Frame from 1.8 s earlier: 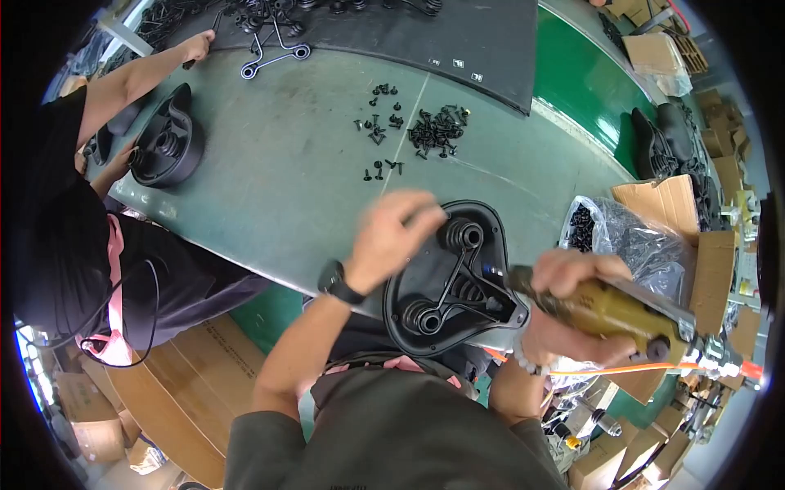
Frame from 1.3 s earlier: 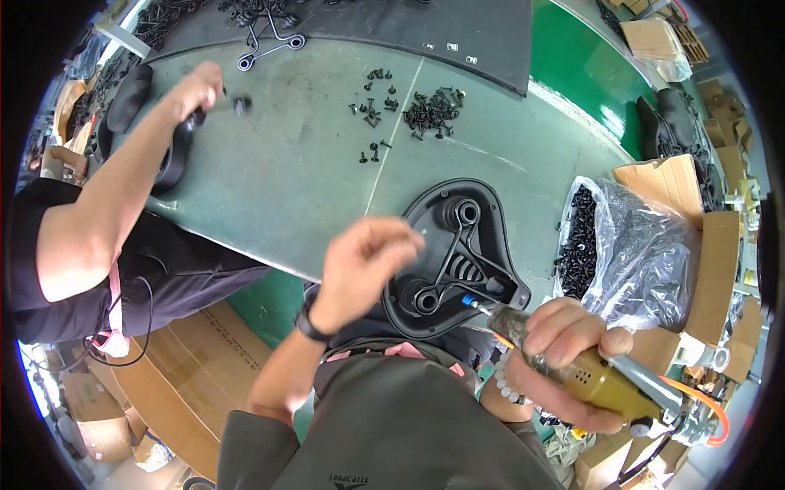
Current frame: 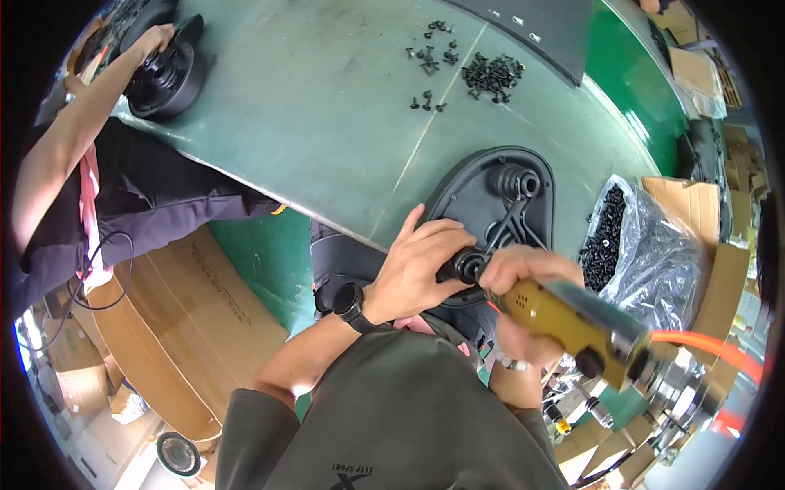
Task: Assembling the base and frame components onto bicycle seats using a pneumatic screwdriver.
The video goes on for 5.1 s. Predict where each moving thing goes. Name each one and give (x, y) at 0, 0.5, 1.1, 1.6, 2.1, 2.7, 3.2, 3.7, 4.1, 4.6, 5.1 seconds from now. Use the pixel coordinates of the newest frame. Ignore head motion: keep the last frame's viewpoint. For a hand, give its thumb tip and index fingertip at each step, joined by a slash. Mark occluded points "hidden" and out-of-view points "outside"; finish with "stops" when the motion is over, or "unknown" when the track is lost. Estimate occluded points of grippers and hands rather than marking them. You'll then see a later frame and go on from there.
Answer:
yellow pneumatic screwdriver: (574, 328) (532, 352) (635, 391) (619, 377) (616, 360) (621, 379) (622, 373) (616, 342) (621, 352) (639, 375) (670, 330)
black bicycle seat with springs: (497, 223) (495, 227) (516, 225) (613, 119) (679, 138) stops
black bicycle seat with springs: (166, 76) (166, 76) (166, 76) (166, 76) (166, 76) (166, 76) (166, 76) (271, 86) (287, 148) (525, 233) (557, 222)
small black screw: hidden hidden hidden hidden hidden (528, 274) (540, 295) (505, 294) (513, 324) (547, 314) (570, 249)
left hand: (460, 280)/(471, 243) (462, 285)/(471, 234) (477, 259)/(482, 219) (625, 145)/(614, 112) (510, 103)/(504, 92) (523, 265)/(525, 274) (332, 197)/(321, 183) (232, 111)/(222, 122) (230, 167)/(229, 157) (450, 206)/(434, 172) (487, 207)/(520, 164)
right hand: (538, 375)/(530, 250) (505, 401)/(507, 294) (638, 429)/(653, 365) (626, 396)/(621, 350) (618, 378)/(608, 327) (610, 413)/(638, 345) (627, 401)/(639, 338) (633, 356)/(619, 299) (634, 369)/(624, 313) (637, 420)/(657, 344) (672, 386)/(693, 293)

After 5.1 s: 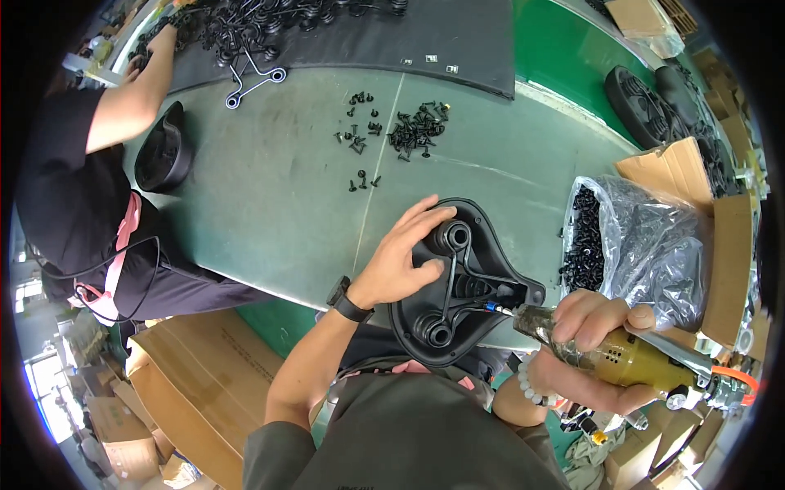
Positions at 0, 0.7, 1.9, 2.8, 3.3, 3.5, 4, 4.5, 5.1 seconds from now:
yellow pneumatic screwdriver: (623, 359) (629, 339) (573, 265) (656, 327) (623, 324) (593, 305) (528, 301) (494, 297) (534, 289)
black bicycle seat with springs: (456, 282) (451, 278) (446, 277) (474, 303) (462, 291) (454, 288) (441, 299) (433, 309) (444, 312)
small black screw: (476, 304) (479, 293) hidden (549, 261) (499, 259) (467, 251) hidden hidden hidden
left hand: (433, 264)/(453, 215) (441, 267)/(456, 223) (461, 269)/(455, 223) (455, 282)/(476, 252) (462, 299)/(447, 247) (459, 309)/(427, 253) (459, 299)/(434, 249) stops
right hand: (639, 420)/(649, 309) (657, 391)/(642, 292) (534, 297)/(522, 192) (695, 387)/(700, 312) (650, 403)/(659, 287) (614, 391)/(607, 252) (543, 389)/(512, 250) (484, 352)/(462, 240) (552, 323)/(508, 234)

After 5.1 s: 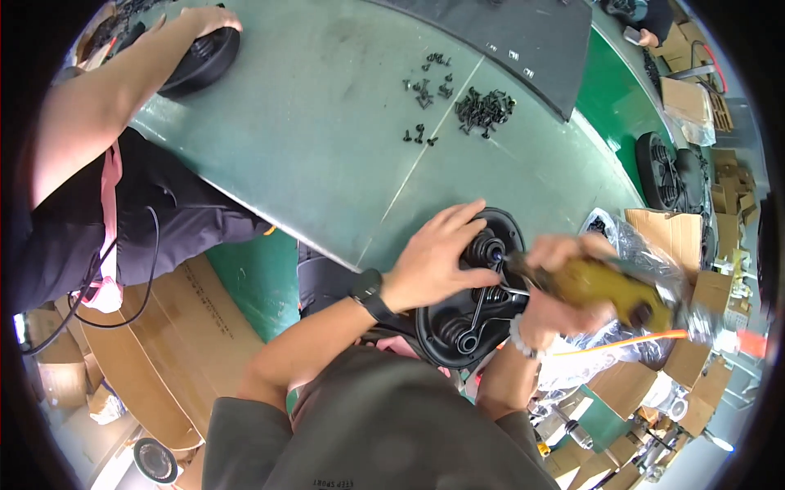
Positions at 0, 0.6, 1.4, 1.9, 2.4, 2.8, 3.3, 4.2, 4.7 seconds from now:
yellow pneumatic screwdriver: (601, 288) (592, 403) (583, 429) (574, 394) (543, 391) (539, 375) (542, 375) (512, 396) (500, 395)
black bicycle seat with springs: (472, 289) (487, 292) (485, 282) (482, 274) stops
left hand: (489, 274)/(481, 224) (461, 300)/(470, 279) (443, 329)/(461, 297) (451, 323)/(458, 294) (437, 347)/(462, 282) (431, 355)/(461, 298) (435, 360)/(465, 301) (436, 336)/(458, 314) (441, 334)/(458, 305)
right hand: (612, 318)/(586, 236) (593, 453)/(632, 371) (585, 473)/(618, 405) (529, 411)/(563, 349) (522, 426)/(533, 335) (557, 420)/(560, 328) (550, 425)/(562, 333) (512, 447)/(537, 358) (483, 440)/(498, 353)

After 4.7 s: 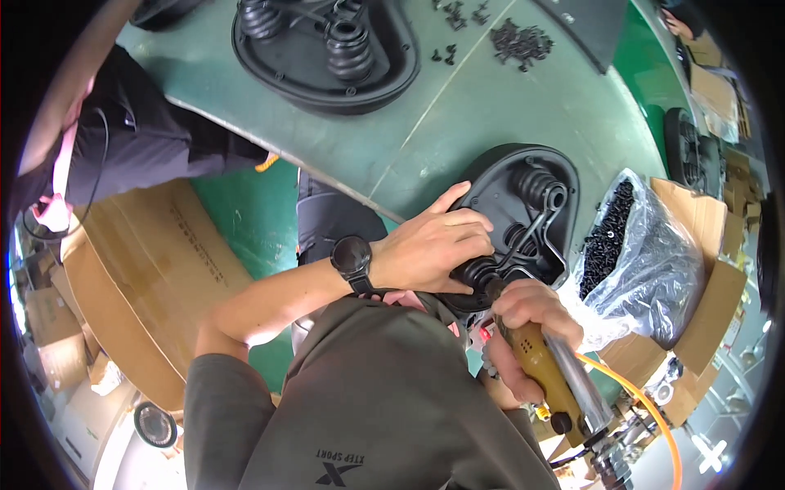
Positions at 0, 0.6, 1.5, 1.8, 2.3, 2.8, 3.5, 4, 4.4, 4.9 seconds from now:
yellow pneumatic screwdriver: (548, 365) (620, 378) (610, 356) (627, 377) (621, 372) (629, 343) (625, 347) (654, 381) (662, 361) (670, 354)
black bicycle seat with springs: (515, 223) (637, 127) (685, 129) stops
black bicycle seat with springs: (325, 49) (325, 49) (325, 49) (325, 49) (325, 49) (325, 49) (332, 131) (522, 229) stops
small black screw: hidden hidden hidden (521, 244) (492, 252) (525, 289) (563, 330) (589, 298) (599, 276) (604, 268)
left hand: (464, 287)/(489, 255) (649, 164)/(642, 120) (519, 46)/(515, 39) (519, 232)/(522, 219) (494, 242)/(501, 253) (259, 85)/(220, 86) (254, 97)/(254, 69) (496, 177)/(495, 127) (512, 205)/(544, 154) (531, 217)/(551, 149)
right hand: (522, 417)/(551, 314) (625, 404)/(625, 349) (601, 371)/(599, 312) (614, 402)/(637, 340) (609, 400)/(631, 325) (637, 357)/(633, 300) (628, 366)/(620, 313) (642, 429)/(675, 353) (656, 414)/(683, 332) (663, 408)/(692, 328)

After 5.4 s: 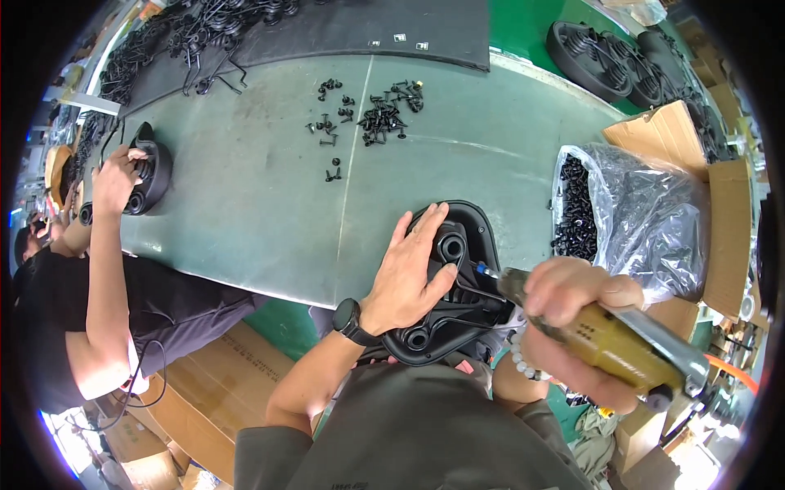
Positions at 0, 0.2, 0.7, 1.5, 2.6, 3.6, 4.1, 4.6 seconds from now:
yellow pneumatic screwdriver: (610, 343) (583, 312) (526, 284) (517, 256) (520, 450) (550, 427) (495, 376) (460, 402)
black bicycle seat with springs: (444, 284) (442, 283) (435, 285) (428, 285) (428, 285) (452, 278) (452, 274) (454, 272)
left hand: (452, 270)/(442, 209) (452, 268)/(442, 208) (455, 267)/(441, 209) (354, 248)/(339, 227) (398, 384)/(408, 369) (431, 332)/(424, 299) (432, 329)/(427, 297) (434, 337)/(427, 301)
right hand: (611, 429)/(620, 285) (571, 398)/(550, 253) (488, 331)/(476, 212) (525, 314)/(488, 208) outside/(525, 430) (550, 481)/(559, 396) (489, 435)/(451, 325) (459, 445)/(434, 363)

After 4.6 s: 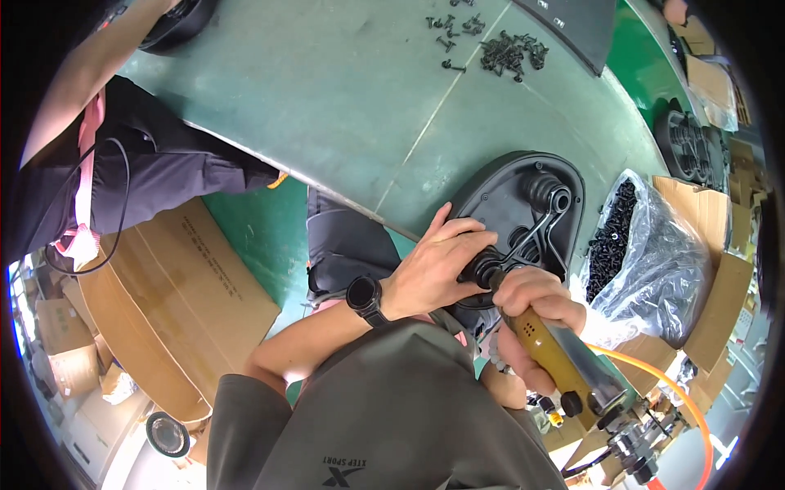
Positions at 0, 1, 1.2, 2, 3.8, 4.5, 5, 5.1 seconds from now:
yellow pneumatic screwdriver: (558, 355) (626, 380) (631, 366) (631, 357) (642, 383) (621, 315) (591, 301) (582, 299)
black bicycle seat with springs: (515, 227) (653, 98) stops
black bicycle seat with springs: (178, 22) (178, 22) (178, 22) (178, 22) (562, 219) (556, 193) (506, 184) (501, 181)
left hand: (477, 286)/(494, 243) (562, 103)/(564, 90) (495, 78)/(499, 68) (504, 262)/(517, 248) (480, 237)/(487, 164) (488, 236)/(495, 197) (481, 244)/(493, 182) (472, 239)/(498, 195)
right hand: (533, 407)/(546, 305) (626, 410)/(621, 346) (628, 399)/(624, 331) (628, 394)/(639, 312) (626, 431)/(675, 350) (591, 373)/(594, 226) (575, 354)/(588, 222) (567, 360)/(584, 222)

